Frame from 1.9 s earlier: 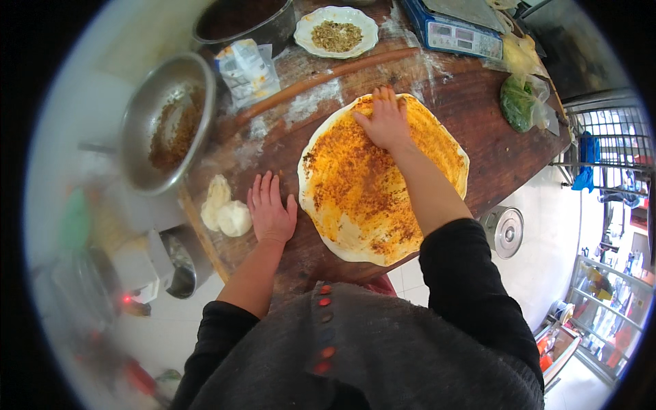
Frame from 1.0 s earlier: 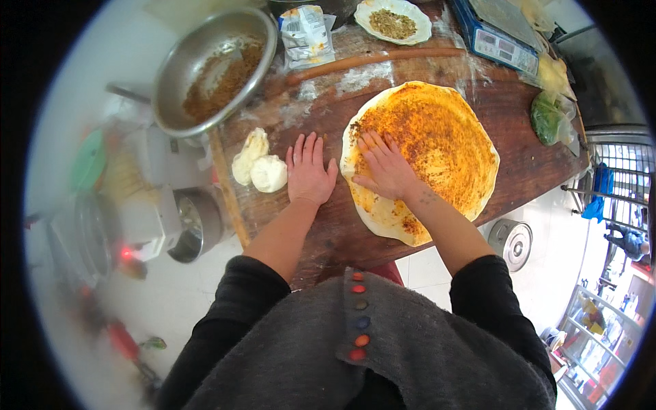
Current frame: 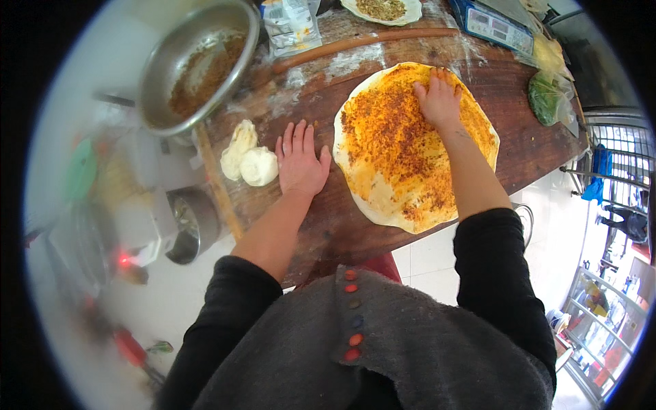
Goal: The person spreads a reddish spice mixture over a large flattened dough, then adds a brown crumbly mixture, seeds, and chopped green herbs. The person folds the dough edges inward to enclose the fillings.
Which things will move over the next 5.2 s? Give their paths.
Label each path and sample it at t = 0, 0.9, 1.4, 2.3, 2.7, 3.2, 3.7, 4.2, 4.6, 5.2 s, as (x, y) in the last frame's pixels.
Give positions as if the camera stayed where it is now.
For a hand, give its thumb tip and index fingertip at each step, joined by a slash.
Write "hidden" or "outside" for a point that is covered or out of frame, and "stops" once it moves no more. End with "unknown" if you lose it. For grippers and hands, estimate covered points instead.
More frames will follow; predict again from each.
right hand: (410, 84)/(427, 70) (361, 194)/(378, 164) (435, 163)/(457, 146) (422, 91)/(454, 86) (390, 174)/(407, 142) (386, 190)/(400, 158) (366, 92)/(394, 77) (421, 194)/(430, 167) (380, 112)/(402, 99) (455, 138)/(478, 121)

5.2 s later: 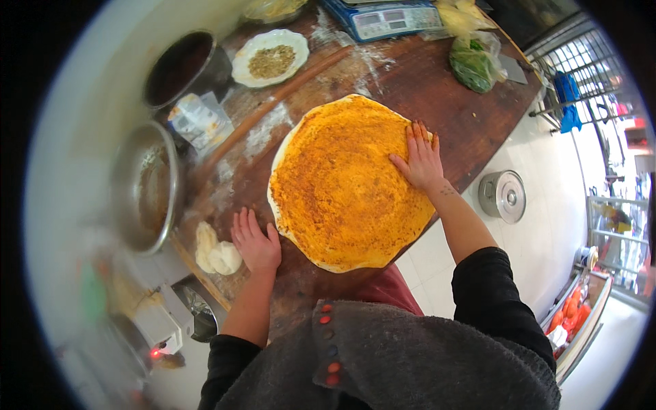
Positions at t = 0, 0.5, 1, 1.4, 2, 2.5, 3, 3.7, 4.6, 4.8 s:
right hand: (391, 156)/(410, 126) (285, 161)/(293, 120) (303, 142)/(309, 115) (387, 170)/(412, 152) (410, 175)/(417, 163) (329, 132)/(360, 110) (296, 166)/(292, 137) (371, 220)/(397, 192) (278, 212)/(282, 173) (311, 247)/(297, 220)

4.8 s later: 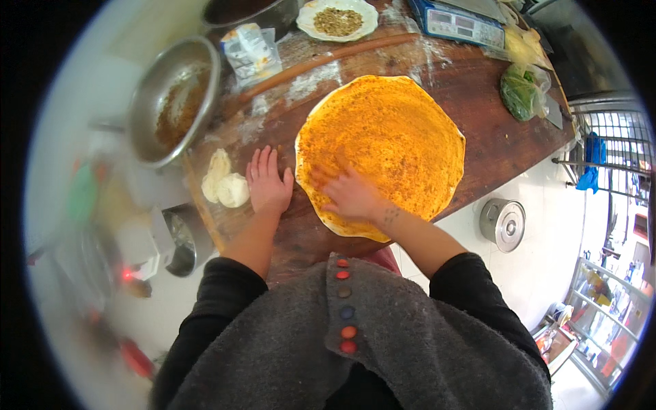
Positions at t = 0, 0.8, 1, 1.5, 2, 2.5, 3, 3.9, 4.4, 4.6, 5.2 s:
small metal scraper: hidden hidden hidden (189, 83) (189, 83) (189, 83) (200, 77) (203, 85) (202, 93) stops
left hand: (287, 169)/(272, 150) (286, 169)/(272, 150) (288, 171)/(274, 152) (296, 173)/(282, 152) (302, 173)/(287, 154) (304, 172)/(289, 153) (304, 171)/(289, 152) (306, 168)/(294, 150) (305, 167)/(292, 150) (307, 168)/(293, 149) (218, 137)/(235, 128)
right hand: (320, 204)/(314, 174) (370, 219)/(373, 186) (412, 154)/(433, 136) (359, 117)/(372, 104) (270, 40)/(276, 36) (269, 40)/(275, 40) (195, 107)/(201, 99) (206, 97)/(219, 82) (190, 148)/(183, 139) (214, 140)/(209, 131) (225, 142)/(227, 136)

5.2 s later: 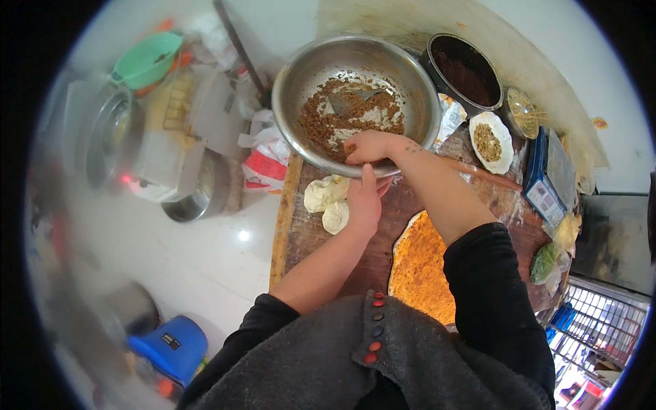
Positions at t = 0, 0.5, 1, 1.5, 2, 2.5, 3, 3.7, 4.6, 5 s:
handful of brown crumbly mixture: (352, 150) (391, 113) (447, 239) (478, 241) (449, 289) hidden hidden hidden hidden hidden
left hand: (365, 163)/(374, 164) (391, 208)/(386, 202) (381, 237)/(381, 216) (376, 234)/(379, 214) stops
right hand: (349, 162)/(348, 154) (402, 90)/(388, 94) (438, 233)/(444, 225) (476, 237)/(481, 232) (432, 290)/(443, 281) (449, 270)/(474, 267) (456, 222)/(477, 217) (431, 257)/(443, 241) (463, 278)/(479, 272) (474, 232)/(489, 228)

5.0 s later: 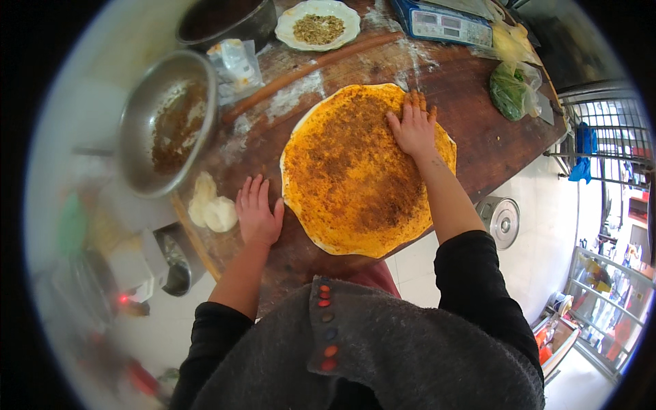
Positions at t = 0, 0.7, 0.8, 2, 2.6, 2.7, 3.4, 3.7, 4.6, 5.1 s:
handful of brown crumbly mixture: hidden hidden hidden hidden hidden hidden (223, 142) (194, 137) (338, 202) (365, 222)
left hand: (279, 199)/(265, 180) (279, 200)/(266, 180) (280, 200)/(266, 180) (284, 197)/(270, 178) (291, 196)/(276, 177) (294, 196)/(279, 176) (298, 196)/(282, 177) (297, 197)/(283, 177) (285, 192)/(271, 174) (282, 192)/(267, 173)
right hand: (389, 115)/(408, 98) (379, 127)/(392, 102) (390, 131)/(405, 107) (294, 197)/(303, 165) (333, 150)/(348, 147) (283, 117)/(297, 118) (220, 157)/(220, 150) (178, 149)/(179, 149) (340, 217)/(327, 204) (367, 238)/(356, 227)

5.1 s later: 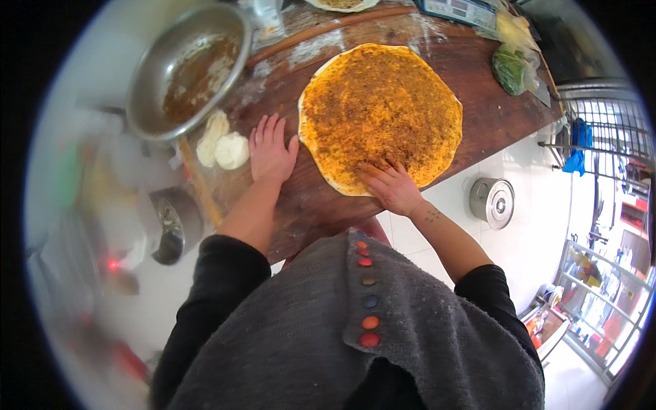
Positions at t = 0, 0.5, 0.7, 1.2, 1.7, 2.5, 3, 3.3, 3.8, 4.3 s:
left hand: (294, 137)/(280, 119) (292, 139)/(280, 120) (292, 141)/(279, 122) (292, 143)/(280, 123) (294, 143)/(281, 124) (294, 134)/(285, 117) (303, 82)/(307, 76) (303, 83)/(306, 80) (317, 124)/(322, 116) (320, 157)/(323, 145)
right hand: (376, 187)/(366, 174) (412, 151)/(426, 131) (422, 125)/(440, 112) (422, 137)/(447, 126) (347, 85)/(367, 61) (320, 119)/(329, 89) (348, 157)/(348, 128) (335, 117)/(346, 91) (396, 165)/(402, 141) (394, 146)/(414, 126)

